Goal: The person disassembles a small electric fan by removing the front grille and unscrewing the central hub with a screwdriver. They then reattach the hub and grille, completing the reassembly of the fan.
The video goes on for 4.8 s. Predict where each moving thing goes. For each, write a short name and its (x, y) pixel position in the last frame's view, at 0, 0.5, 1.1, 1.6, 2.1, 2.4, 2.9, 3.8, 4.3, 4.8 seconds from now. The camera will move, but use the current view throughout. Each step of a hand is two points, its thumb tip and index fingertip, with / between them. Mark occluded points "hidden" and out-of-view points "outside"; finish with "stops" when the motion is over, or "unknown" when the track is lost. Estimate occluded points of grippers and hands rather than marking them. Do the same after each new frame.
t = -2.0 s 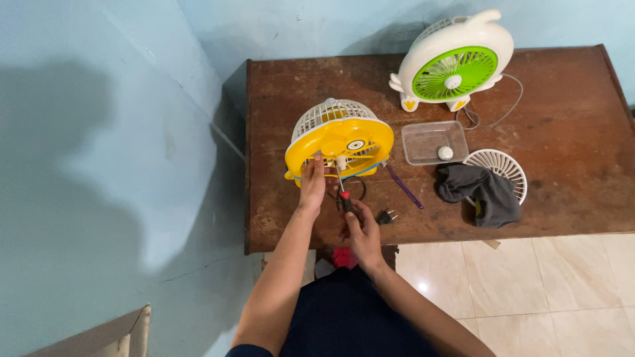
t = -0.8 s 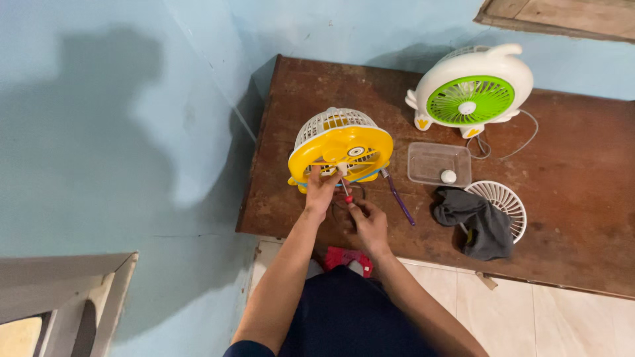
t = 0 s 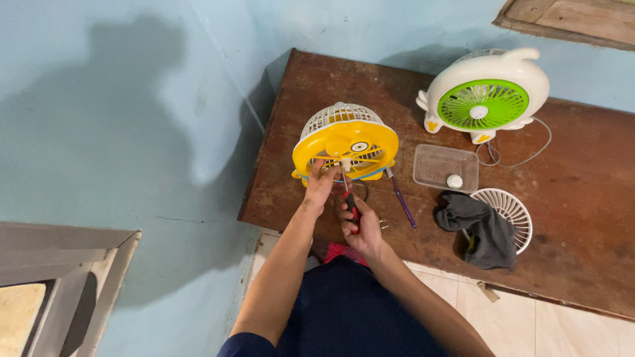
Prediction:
left hand: (339, 166)/(338, 160) (345, 171)/(338, 159) (346, 176)/(337, 159) (348, 178)/(340, 161) (348, 177)/(340, 160) (338, 164)/(343, 163) (326, 157)/(341, 164) (331, 159)/(345, 170) (346, 184)/(342, 164) (350, 181)/(343, 159)
right hand: (354, 196)/(347, 195) (346, 205)/(343, 210) (350, 203)/(346, 212) (355, 202)/(347, 210) (345, 215)/(354, 209) (343, 220)/(356, 202) (345, 221)/(357, 203) (357, 211)/(351, 211) (358, 209)/(350, 207) (344, 213)/(355, 196)

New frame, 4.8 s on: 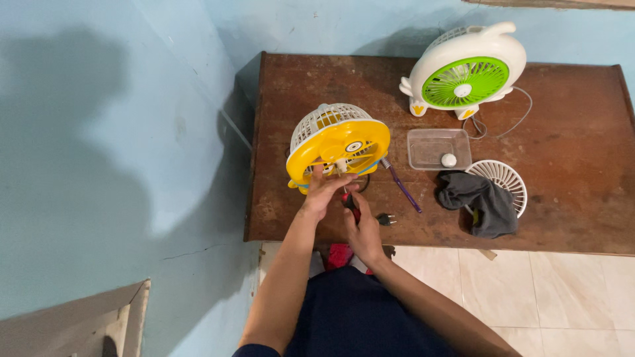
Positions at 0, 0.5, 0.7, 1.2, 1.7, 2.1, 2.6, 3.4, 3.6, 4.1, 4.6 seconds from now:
red and black screwdriver: (347, 198) (348, 197) (349, 196) (343, 195) (344, 196) (342, 195) (341, 195) (390, 216) (409, 215) (457, 178) (477, 145)
left hand: (348, 178)/(335, 157) (349, 179)/(335, 158) (349, 181)/(334, 162) (343, 188)/(328, 157) (345, 184)/(329, 153) (339, 180)/(328, 154) (338, 183)/(326, 159) (383, 217)/(389, 209) (408, 218)/(410, 211) (419, 175)/(420, 164) (401, 162)/(401, 161)
right hand: (348, 211)/(354, 193) (356, 204)/(350, 196) (358, 203)/(352, 202) (353, 198)/(345, 197) (344, 208)/(353, 193) (344, 201)/(343, 189) (351, 198)/(345, 199) (401, 221)/(392, 217) (418, 221)/(408, 216) (464, 194)/(460, 185) (488, 159)/(481, 152)

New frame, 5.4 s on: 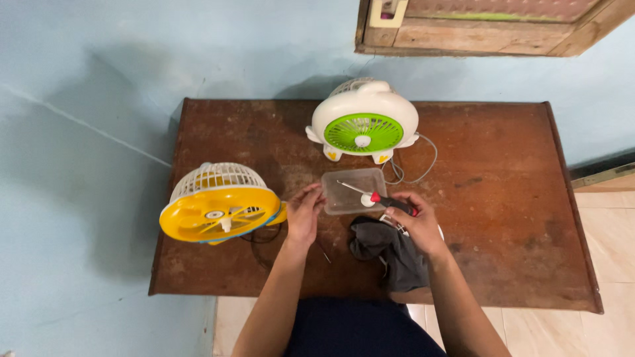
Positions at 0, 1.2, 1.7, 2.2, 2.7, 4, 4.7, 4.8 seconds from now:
red and black screwdriver: (376, 197) (392, 212) (386, 227) (371, 241) (352, 238) (255, 250) stops
left hand: (317, 190)/(318, 185) (332, 220)/(331, 213) (334, 233)/(321, 203) (326, 245)/(322, 222) (295, 247)/(284, 216) (248, 244)/(253, 233) stops
right hand: (389, 211)/(391, 197) (425, 216)/(414, 205) (410, 236)/(406, 215) (391, 246)/(387, 233) (370, 247)/(368, 237) (252, 267)/(262, 259) stops

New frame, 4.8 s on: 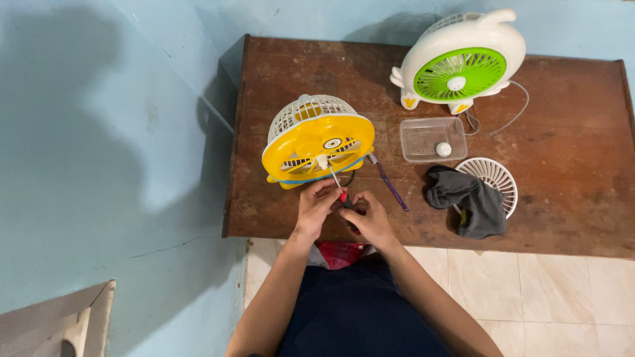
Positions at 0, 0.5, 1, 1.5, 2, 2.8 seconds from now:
red and black screwdriver: (344, 197) (360, 205) (377, 202) (373, 208) (372, 209) (353, 205)
left hand: (338, 191)/(338, 181) (324, 179)/(334, 174) (307, 194)/(308, 189) (316, 188)/(316, 181) (316, 181)/(320, 176) (300, 192)/(304, 184)
right hand: (343, 213)/(352, 205) (365, 217)/(370, 210) (381, 214)/(388, 206) (376, 221)/(383, 213) (376, 222)/(382, 215) (363, 212)/(367, 205)

